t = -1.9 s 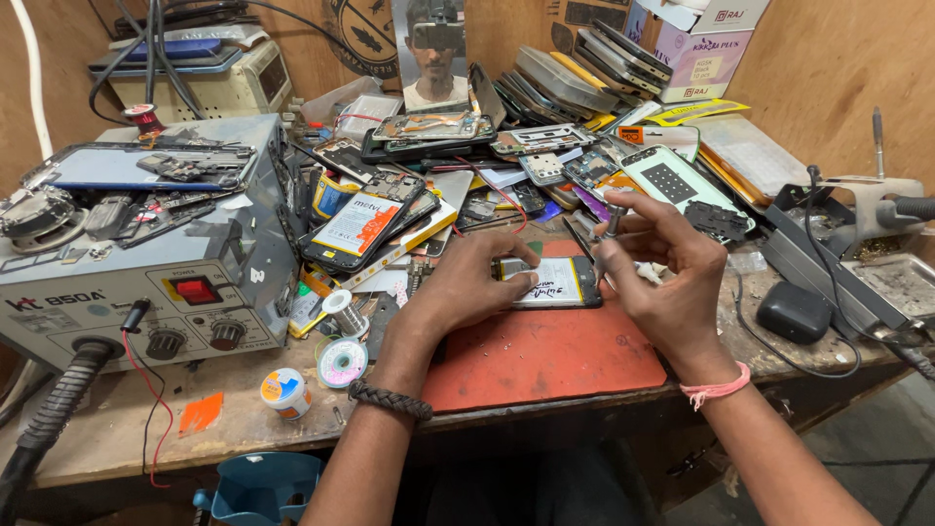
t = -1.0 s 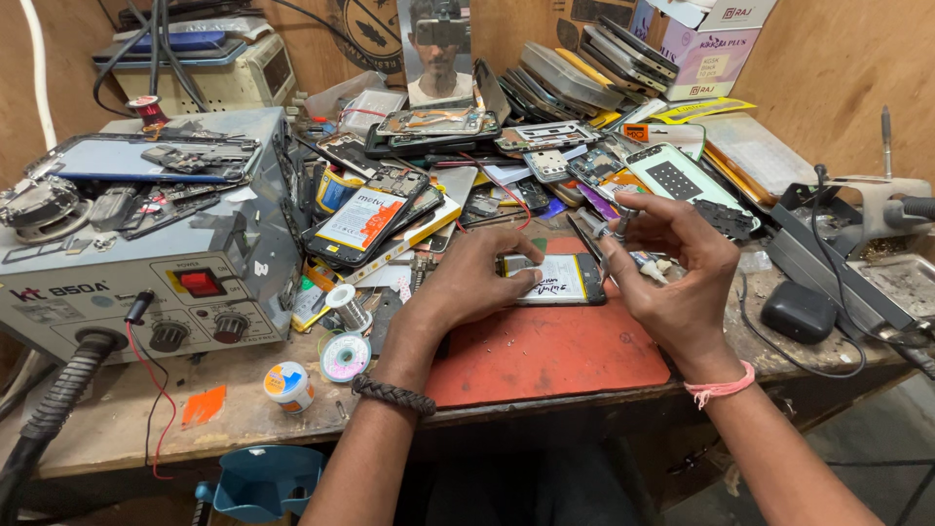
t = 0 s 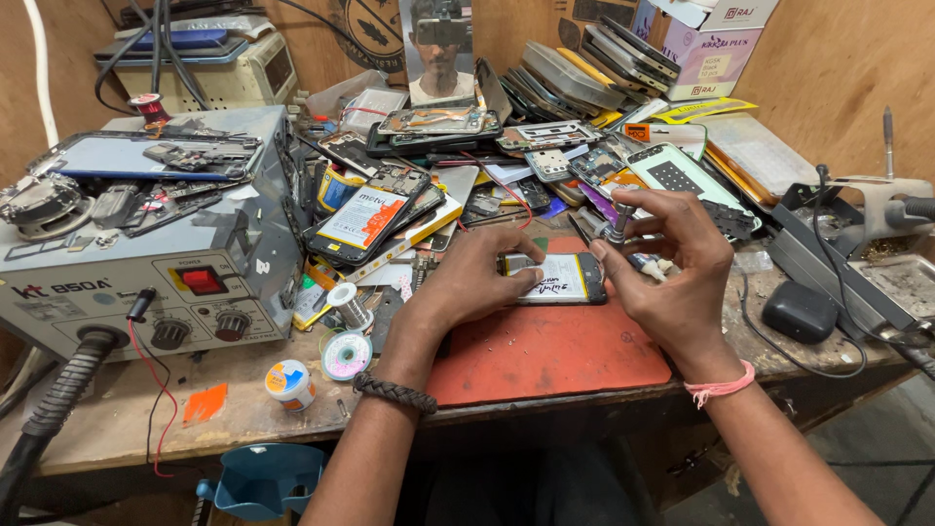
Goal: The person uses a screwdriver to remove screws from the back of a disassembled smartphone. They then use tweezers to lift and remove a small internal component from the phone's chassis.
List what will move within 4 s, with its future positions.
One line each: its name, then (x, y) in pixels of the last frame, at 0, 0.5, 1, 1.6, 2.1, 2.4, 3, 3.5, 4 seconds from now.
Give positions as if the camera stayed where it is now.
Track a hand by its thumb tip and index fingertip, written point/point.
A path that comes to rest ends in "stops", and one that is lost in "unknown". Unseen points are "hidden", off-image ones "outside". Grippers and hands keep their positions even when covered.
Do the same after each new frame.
right hand: (597, 247)/(617, 196) (607, 249)/(612, 189) (592, 247)/(612, 188) (601, 236)/(620, 187) (591, 241)/(621, 190) (607, 235)/(630, 192) (597, 238)/(623, 191) (609, 235)/(625, 190) (621, 236)/(624, 187)

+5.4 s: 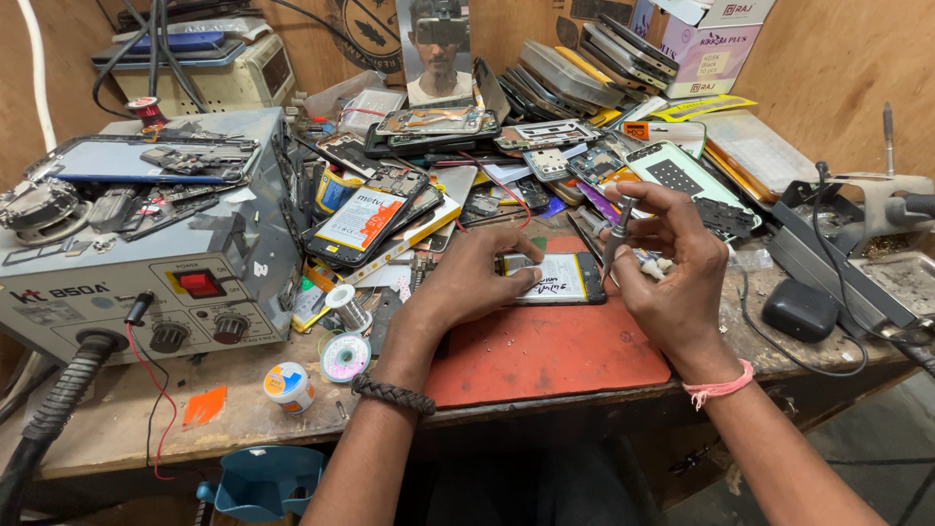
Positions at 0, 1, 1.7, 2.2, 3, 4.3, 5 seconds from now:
left hand: (537, 277)/(534, 258) (536, 276)/(531, 258) (535, 277)/(532, 259) (520, 262)/(532, 259) (520, 270)/(533, 259) stops

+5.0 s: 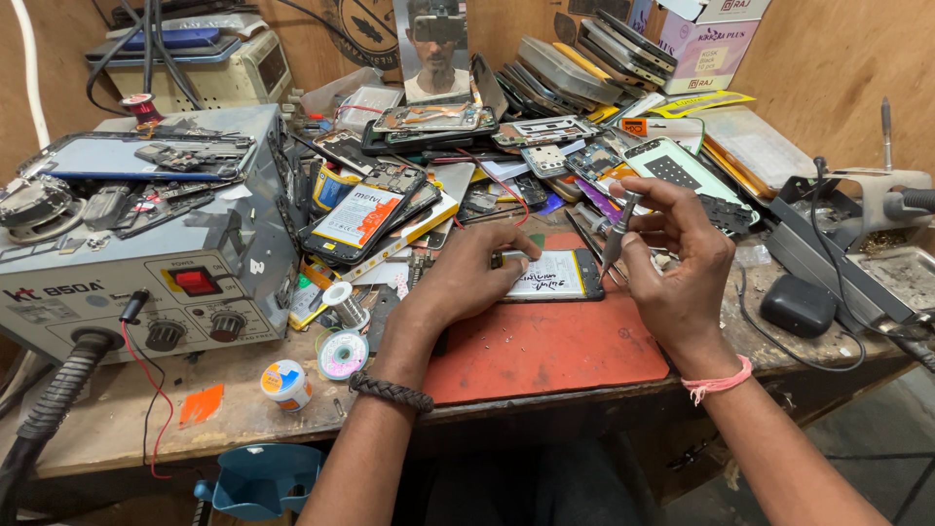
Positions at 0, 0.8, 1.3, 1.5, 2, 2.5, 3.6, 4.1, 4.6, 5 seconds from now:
right hand: (625, 229)/(629, 182) (605, 228)/(629, 185) (612, 228)/(629, 184) (608, 229)/(629, 187) (602, 229)/(629, 187) (608, 229)/(630, 189) (600, 230)/(625, 185) (605, 234)/(626, 184) (623, 237)/(626, 183) (602, 233)/(624, 183)

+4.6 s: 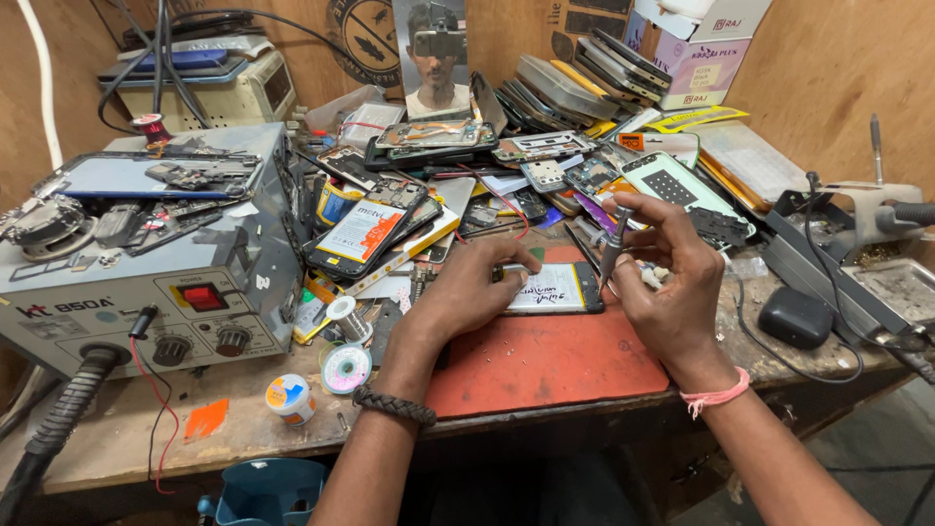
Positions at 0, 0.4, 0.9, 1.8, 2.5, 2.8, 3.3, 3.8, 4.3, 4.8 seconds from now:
right hand: (621, 251)/(622, 199) (600, 247)/(620, 199) (636, 251)/(624, 198) (601, 247)/(621, 197) (603, 242)/(622, 197) (624, 247)/(622, 199) (609, 245)/(623, 198) (626, 240)/(625, 200) (617, 243)/(624, 198) (615, 243)/(622, 195)

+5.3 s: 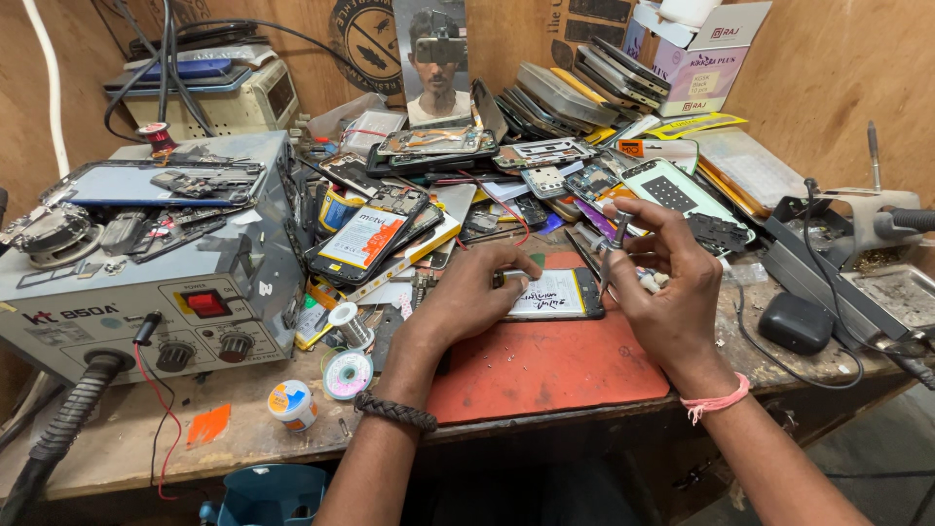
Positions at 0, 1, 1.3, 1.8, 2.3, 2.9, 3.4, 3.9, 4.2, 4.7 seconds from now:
left hand: (519, 285)/(533, 274) (518, 285)/(532, 273) (518, 285)/(532, 274) (520, 285)/(534, 274) (519, 285)/(533, 274) (519, 285)/(533, 273) (530, 301)/(541, 282) (545, 314)/(542, 303) (531, 337)/(532, 326) (532, 330)/(528, 318)
right hand: (612, 247)/(622, 203) (596, 249)/(623, 205) (598, 254)/(625, 203) (579, 278)/(607, 200) (613, 249)/(615, 206) (595, 255)/(615, 199) (598, 253)/(631, 210) (598, 251)/(631, 207) (607, 240)/(648, 202) (618, 236)/(656, 199)

